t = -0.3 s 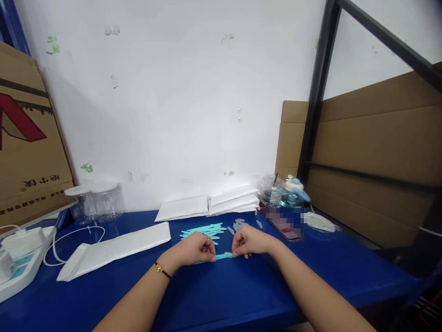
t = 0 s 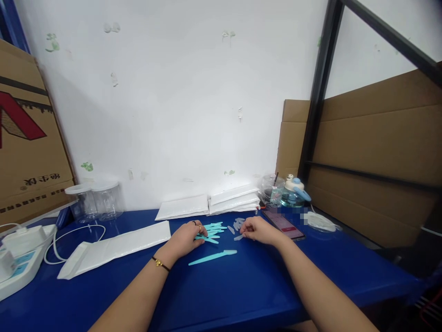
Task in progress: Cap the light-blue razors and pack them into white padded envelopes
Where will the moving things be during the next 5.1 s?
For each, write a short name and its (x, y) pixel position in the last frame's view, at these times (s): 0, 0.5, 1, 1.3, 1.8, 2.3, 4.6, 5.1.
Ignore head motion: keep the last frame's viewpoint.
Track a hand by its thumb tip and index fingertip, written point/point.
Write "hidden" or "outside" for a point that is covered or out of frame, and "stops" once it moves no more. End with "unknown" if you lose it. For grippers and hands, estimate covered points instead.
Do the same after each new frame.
light-blue razor: (202, 239) (206, 246) (210, 248) (210, 250) stops
clear razor cap: (238, 238) (232, 240) (225, 245) (225, 248) stops
left hand: (203, 241)/(207, 238) (209, 248)/(208, 248) (216, 250)/(214, 249) (214, 249)/(213, 252) (202, 240)/(204, 240) (207, 243)/(208, 244) unknown
right hand: (244, 235)/(241, 235) (237, 243)/(235, 242) (230, 248)/(228, 247) (230, 246)/(229, 246) (235, 234)/(232, 237) (234, 241)/(234, 240) (259, 223)/(258, 223) (260, 226)/(258, 224)

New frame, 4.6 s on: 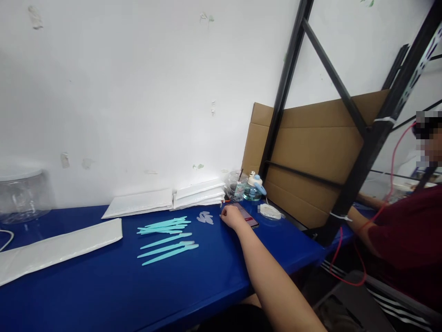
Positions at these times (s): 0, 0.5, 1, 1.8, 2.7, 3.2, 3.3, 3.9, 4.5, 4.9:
light-blue razor: hidden hidden hidden (164, 225) (163, 226) (164, 231) (164, 234) (165, 253) stops
right hand: (223, 217)/(222, 217) (223, 219)/(222, 218) (222, 217)/(219, 217) (186, 214)/(184, 216) (182, 215)/(185, 213) (177, 227)/(179, 225) (181, 230)/(183, 228) (203, 221)/(201, 221) (194, 216)/(195, 217) (187, 226)/(190, 221)

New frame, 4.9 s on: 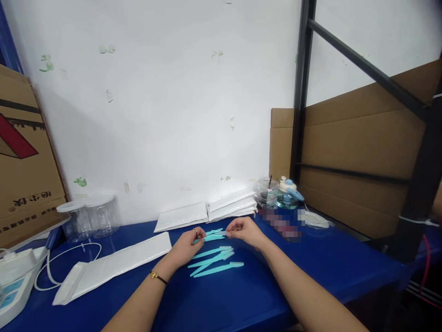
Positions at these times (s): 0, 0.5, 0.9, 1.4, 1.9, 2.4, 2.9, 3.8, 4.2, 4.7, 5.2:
light-blue razor: (206, 238) (206, 237) (207, 238) (211, 252) (208, 254) hidden hidden hidden hidden hidden hidden
left hand: (204, 239)/(206, 240) (204, 238)/(205, 239) (206, 239)/(206, 240) (211, 246)/(211, 245) (202, 243)/(203, 243) (203, 244)/(201, 246) (207, 244)/(204, 247) (202, 244)/(203, 244) (201, 240)/(201, 242) (201, 236)/(199, 239) (201, 234)/(199, 237)
right hand: (227, 236)/(227, 232) (228, 234)/(229, 229) (227, 234)/(227, 230) (229, 234)/(229, 232) (247, 233)/(248, 232) (235, 234)/(234, 236) (231, 241)/(230, 243) (241, 237)/(231, 237) (238, 236)/(237, 237) (234, 230)/(235, 229) (238, 228)/(230, 232)

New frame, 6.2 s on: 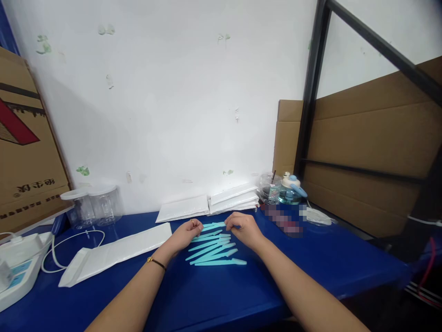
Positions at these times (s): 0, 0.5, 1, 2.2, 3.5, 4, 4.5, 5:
light-blue razor: hidden (205, 235) (205, 236) (206, 225) hidden hidden hidden hidden
left hand: (203, 227)/(201, 231) (203, 234)/(203, 236) (200, 235)/(199, 238) (207, 227)/(207, 239) (196, 231)/(196, 232) (196, 227)/(197, 230) (200, 229)/(200, 232) (197, 230)/(198, 225)
right hand: (235, 227)/(227, 232) (245, 215)/(237, 213) (231, 224)/(228, 222) (225, 212)/(226, 212) (243, 225)/(243, 225) (229, 225)/(232, 222) (225, 229)/(227, 227) (242, 216)/(238, 214)

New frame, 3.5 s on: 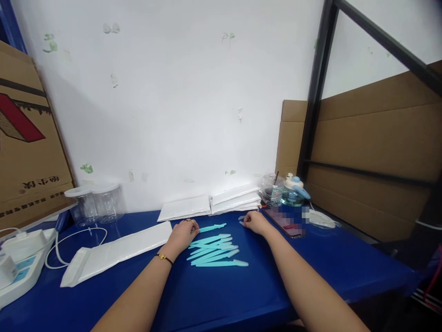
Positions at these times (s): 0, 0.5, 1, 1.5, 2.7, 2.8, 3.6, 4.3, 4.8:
bunch of light-blue razors: (216, 252) (216, 252) (216, 252) (216, 252) (216, 252) (216, 252) (221, 253) (230, 234) (241, 287)
left hand: (197, 230)/(198, 232) (198, 226)/(199, 230) (201, 229)/(201, 232) (199, 230)/(200, 225) (196, 229)/(196, 233) (196, 229)/(196, 233) (215, 265)/(217, 244) (233, 246)/(231, 244) (267, 293)/(242, 289)
right hand: (244, 225)/(245, 226) (231, 225)/(234, 223) (227, 229)/(229, 227) (244, 217)/(240, 215) (232, 227)/(228, 228) (232, 227)/(228, 228) (226, 267)/(219, 245) (233, 241)/(222, 223) (244, 272)/(225, 249)

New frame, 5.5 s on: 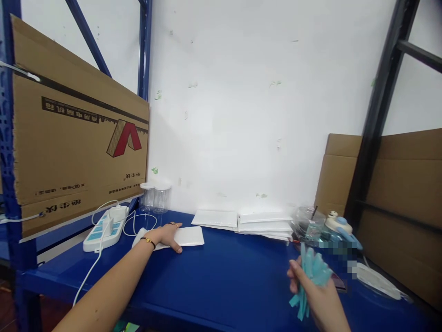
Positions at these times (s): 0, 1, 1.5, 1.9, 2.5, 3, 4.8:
white padded envelope: hidden hidden (242, 244) (245, 249) (243, 239) (241, 238) (245, 215)
bunch of light-blue razors: (309, 279) (267, 266) (307, 244) (268, 235) (244, 235) hidden hidden
right hand: (289, 263)/(294, 268) (255, 269)/(247, 240) (293, 226)/(284, 243) (251, 232)/(250, 228) (243, 242)/(239, 217) (258, 239)/(241, 232) (269, 206)/(270, 208)

